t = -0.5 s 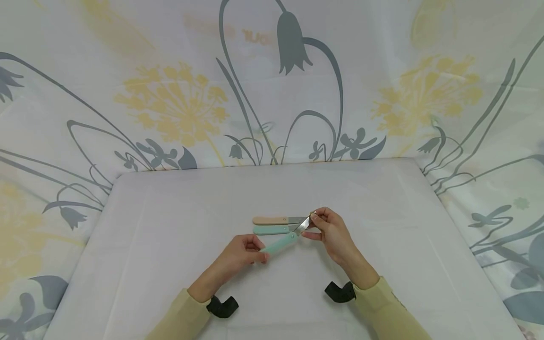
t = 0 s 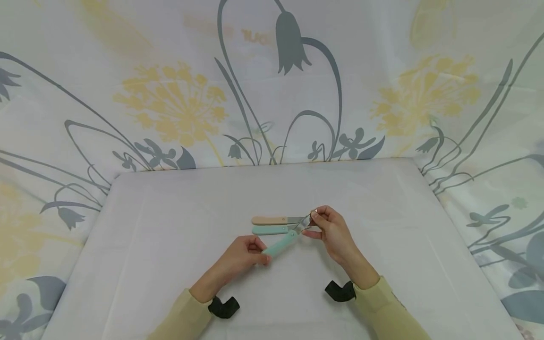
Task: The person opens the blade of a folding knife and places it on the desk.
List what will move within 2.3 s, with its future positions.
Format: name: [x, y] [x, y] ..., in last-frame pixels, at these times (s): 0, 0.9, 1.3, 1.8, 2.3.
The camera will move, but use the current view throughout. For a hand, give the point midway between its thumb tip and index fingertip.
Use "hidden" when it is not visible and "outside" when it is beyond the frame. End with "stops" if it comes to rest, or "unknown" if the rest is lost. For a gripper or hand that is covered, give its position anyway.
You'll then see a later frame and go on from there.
mint green folding knife: [288, 240] [280, 208] [280, 207] [281, 210] [279, 212]
left hand: [271, 256] [256, 206] [255, 205] [256, 208] [256, 210]
right hand: [313, 214] [313, 203] [310, 203] [310, 208] [309, 210]

